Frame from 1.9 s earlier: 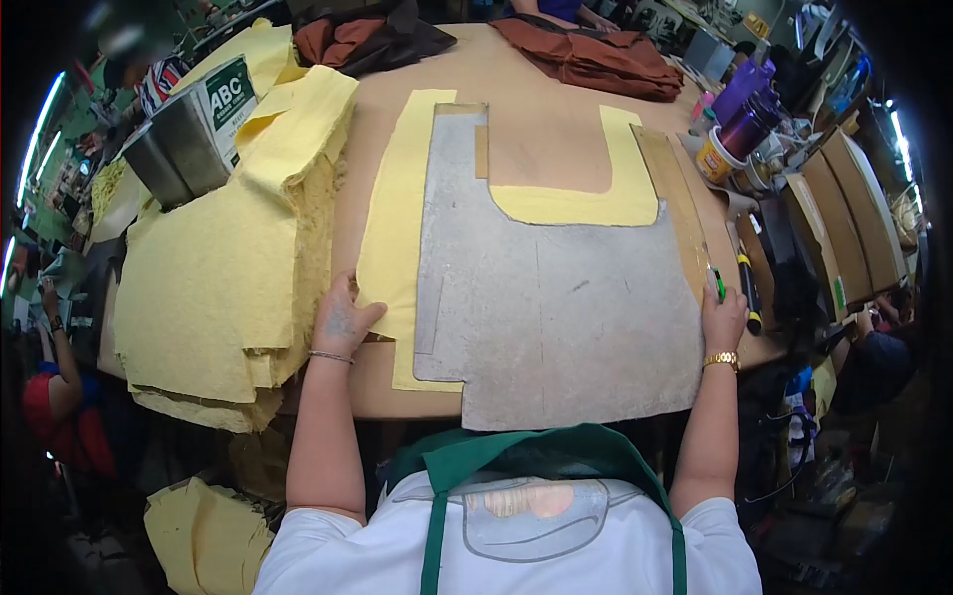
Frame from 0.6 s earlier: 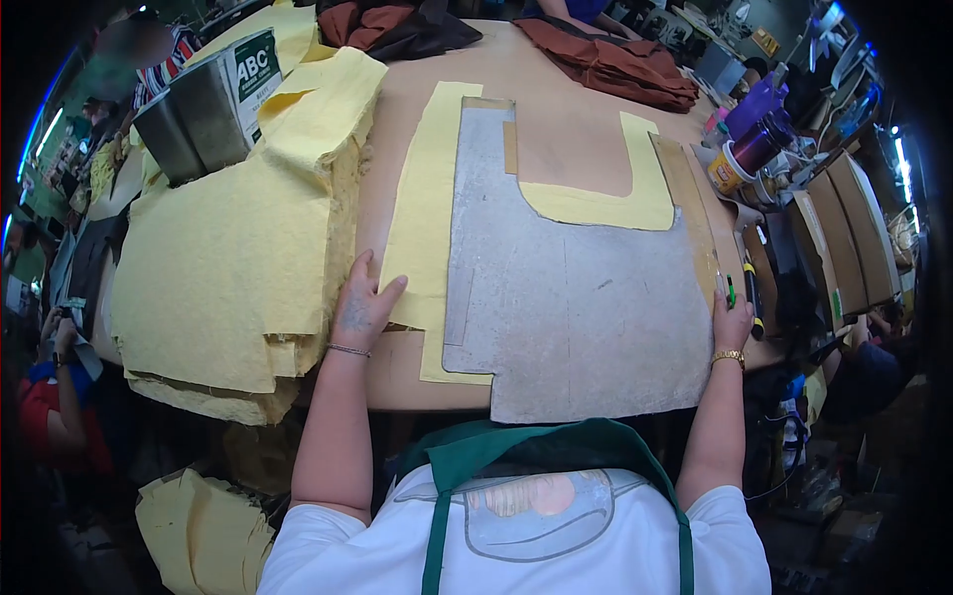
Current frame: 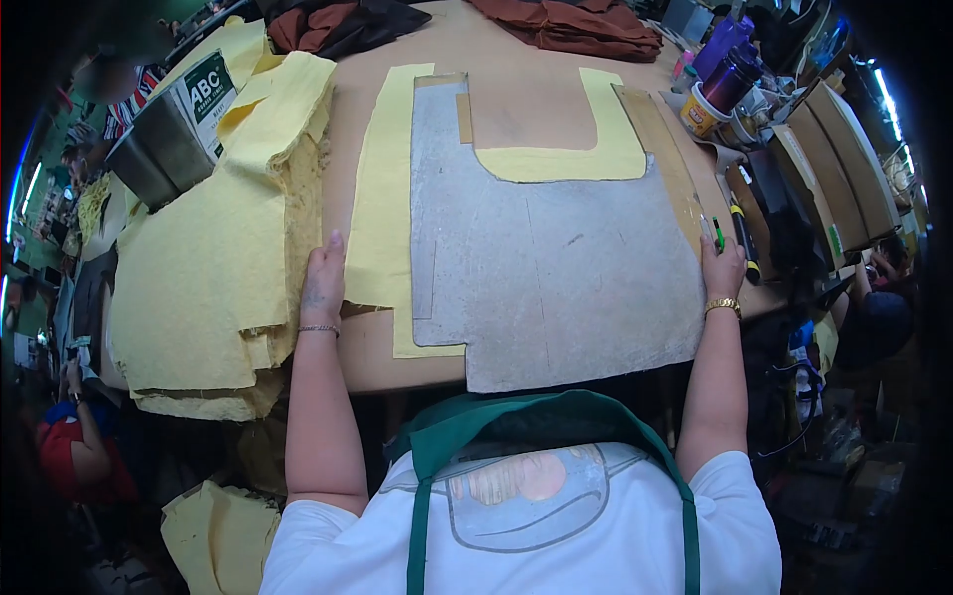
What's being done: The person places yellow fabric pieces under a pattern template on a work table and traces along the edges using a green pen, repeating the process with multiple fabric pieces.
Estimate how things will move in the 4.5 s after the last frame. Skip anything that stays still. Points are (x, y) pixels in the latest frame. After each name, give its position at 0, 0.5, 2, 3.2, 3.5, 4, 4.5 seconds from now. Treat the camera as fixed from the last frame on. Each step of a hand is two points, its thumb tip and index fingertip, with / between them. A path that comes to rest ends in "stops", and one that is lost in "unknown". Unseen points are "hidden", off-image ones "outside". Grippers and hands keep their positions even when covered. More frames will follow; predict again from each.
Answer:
grey cardboard pattern template: (563, 260) (594, 219) (570, 248) (558, 253) stops
yellow U-shaped fabric piece: (381, 201) (360, 228) (195, 568) stops
yellow U-shaped fabric piece: (205, 268) (205, 268) (205, 268) (183, 258) (152, 220) (187, 101) (661, 60)
left hand: (346, 234)/(342, 250) (282, 130)/(285, 107) (227, 296)/(195, 283) (231, 241)/(229, 258) (101, 229)/(93, 235) outside outside
right hand: (706, 237)/(721, 244) (706, 232)/(718, 225) (707, 238)/(720, 243) stops

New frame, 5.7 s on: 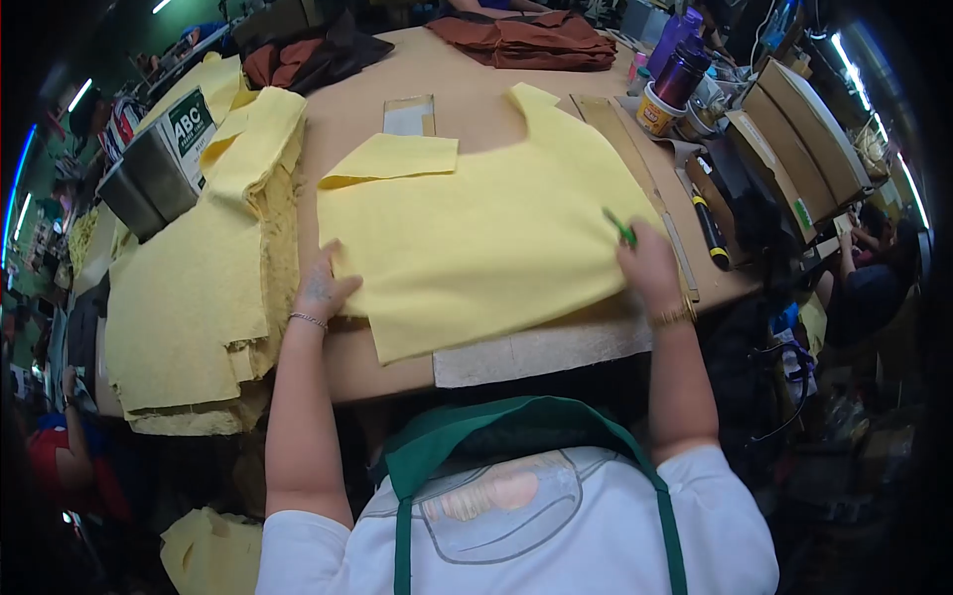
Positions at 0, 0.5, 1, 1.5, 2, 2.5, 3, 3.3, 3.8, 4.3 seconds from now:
yellow U-shaped fabric piece: (484, 238) (503, 271) (503, 263) (498, 262) (501, 270) (505, 263) (540, 259) (552, 256) (559, 248) (558, 258)
green pen: (621, 228) (604, 240) stops
left hand: (354, 279)/(334, 245) (413, 212)/(409, 191) (393, 146)/(378, 131) (413, 154)/(400, 134) (410, 152)/(398, 139) (399, 134)/(386, 121) (540, 199)/(536, 174) (570, 178)/(563, 156) (575, 119)/(565, 101) (468, 193)/(455, 166)

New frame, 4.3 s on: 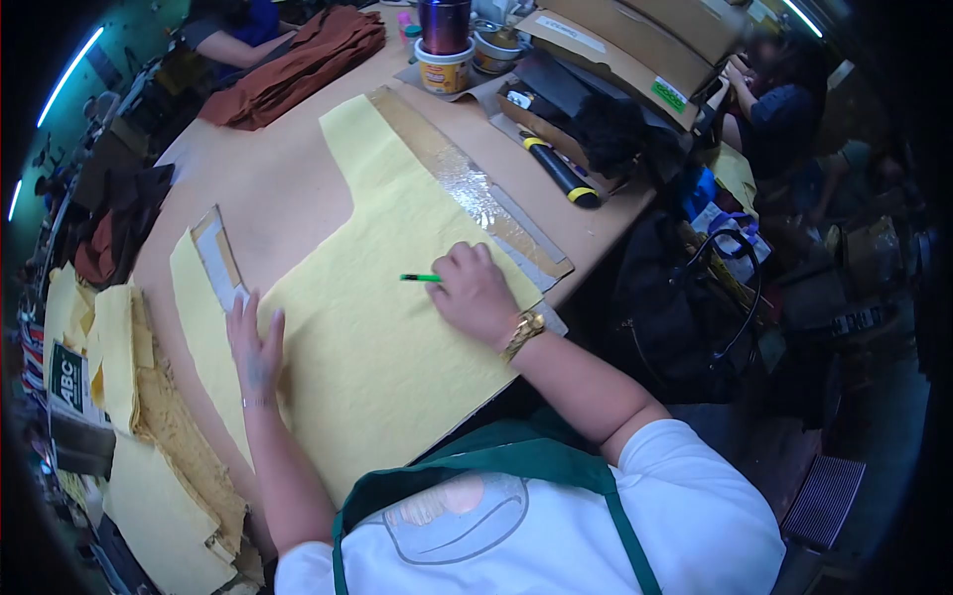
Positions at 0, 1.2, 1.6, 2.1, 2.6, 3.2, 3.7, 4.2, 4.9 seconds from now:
yellow U-shaped fabric piece: (384, 327) (365, 345) (363, 343) (361, 341) (365, 340) (370, 338) stops
green pen: (420, 278) (528, 130) (529, 127) (501, 127) (551, 111) (601, 115) (605, 111) (605, 113) (518, 187)
black and yellow utility knife: (560, 171) (560, 171) (560, 171) (560, 171) (560, 171) (560, 171) (560, 171) (560, 171) (527, 160)
black cloth piece: (608, 131) (582, 123) (582, 116) (581, 127) (575, 107) (569, 122) (564, 114) (560, 117) (548, 153)
left hand: (275, 309)/(253, 287) (239, 376)/(215, 360) unknown
right hand: (437, 284)/(446, 272) (521, 138)/(550, 112) (547, 132)/(552, 124) (523, 140)/(526, 138) (551, 115)/(563, 102) (608, 130)/(605, 119) (616, 116)/(613, 114) (621, 121)/(623, 125) (520, 196)/(526, 179)

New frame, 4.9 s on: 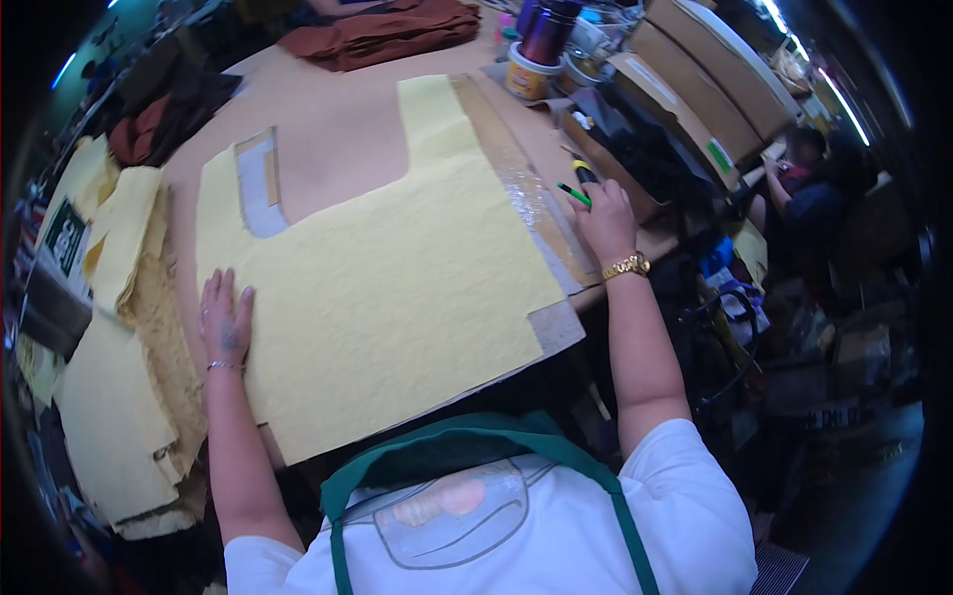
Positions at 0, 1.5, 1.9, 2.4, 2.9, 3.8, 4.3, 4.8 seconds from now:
green pen: (575, 195) (583, 181) (636, 155) (572, 215) (618, 172) (585, 179) (583, 179) (560, 157)
black and yellow utility knife: (585, 176) (583, 197) (615, 128) (641, 154) stops
small open cardboard box: (614, 164) (614, 164) (614, 164) (614, 164) (611, 158) (633, 171) stops
left hand: (248, 292)/(228, 271) (291, 293)/(263, 266) unknown
right hand: (574, 203)/(583, 190) (593, 191)/(596, 181) (620, 161)/(636, 144) (576, 213)/(586, 205) (626, 184)/(634, 175) (600, 188)/(594, 176) (601, 186)/(595, 183) (579, 161)/(576, 158)

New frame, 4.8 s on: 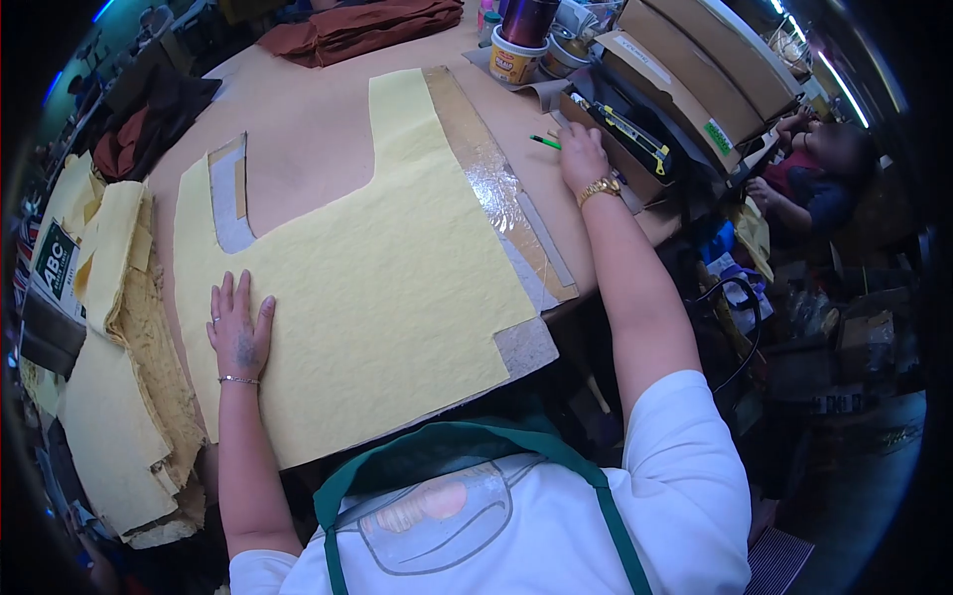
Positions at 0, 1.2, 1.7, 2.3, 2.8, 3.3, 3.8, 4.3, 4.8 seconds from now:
grey cardboard pattern template: (491, 186) (539, 185) (585, 157) (609, 176) (620, 167) (664, 206) (721, 215) (420, 354) (348, 286)
yellow U-shaped fabric piece: (369, 305) (363, 303) (353, 318) (394, 304) (364, 256) (337, 278) (328, 286) (371, 368) (371, 368)
green pen: (546, 143) (611, 189) (751, 279) (735, 337) (788, 345) (837, 395) (876, 493) (814, 353) (485, 182)
small open cardboard box: (619, 156) hidden hidden hidden hidden hidden hidden (593, 161) (593, 161)
left hand: (269, 301)/(245, 275) (221, 321)/(199, 305) (237, 320)/(210, 300) (429, 150)/(401, 149) (350, 97)/(311, 86) (427, 263)/(398, 207) (417, 226)/(395, 189) (162, 344)/(182, 275) (180, 308)/(174, 288)
right hand: (566, 146)/(563, 143) (570, 200)/(567, 175) (716, 235)/(733, 219) (702, 289)/(725, 268) (759, 301)/(778, 283) (820, 358)/(829, 338) (875, 447)/(883, 432) (780, 341)/(789, 308) (468, 194)/(490, 189)

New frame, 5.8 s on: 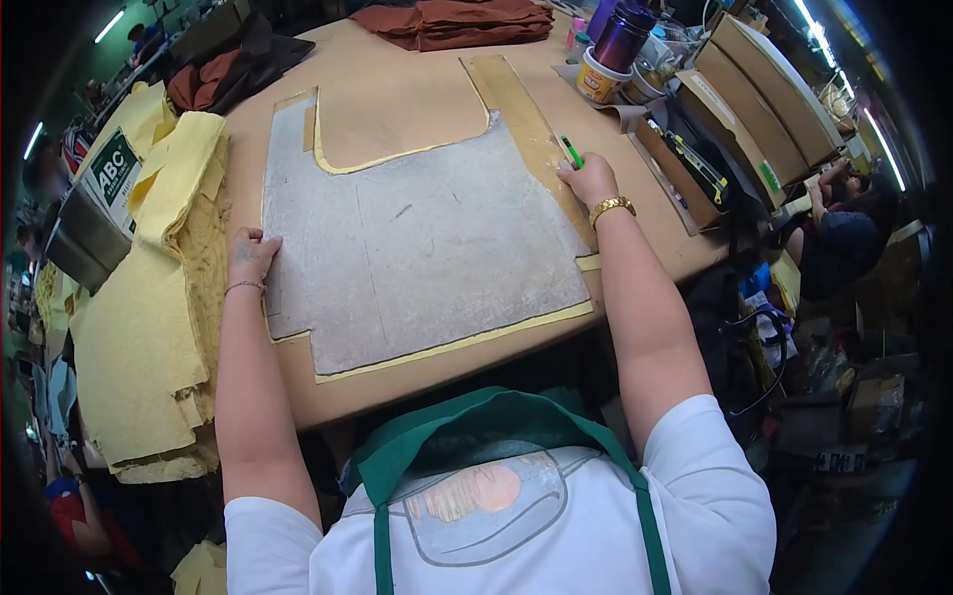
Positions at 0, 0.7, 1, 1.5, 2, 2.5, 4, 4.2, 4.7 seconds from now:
grey cardboard pattern template: (424, 238) (405, 227) (407, 227) (411, 226) (416, 227) (410, 230) (432, 231) stops
green pen: (572, 153) (584, 146) (578, 158) (587, 159) (593, 162) (590, 164) stops
right hand: (558, 176)/(577, 172) (556, 173)/(577, 168) (561, 179)/(585, 172) (561, 182)/(577, 179) (569, 190)/(585, 178) (571, 190)/(576, 170) (567, 189)/(574, 173) (569, 196)/(577, 175) (570, 197)/(578, 177)

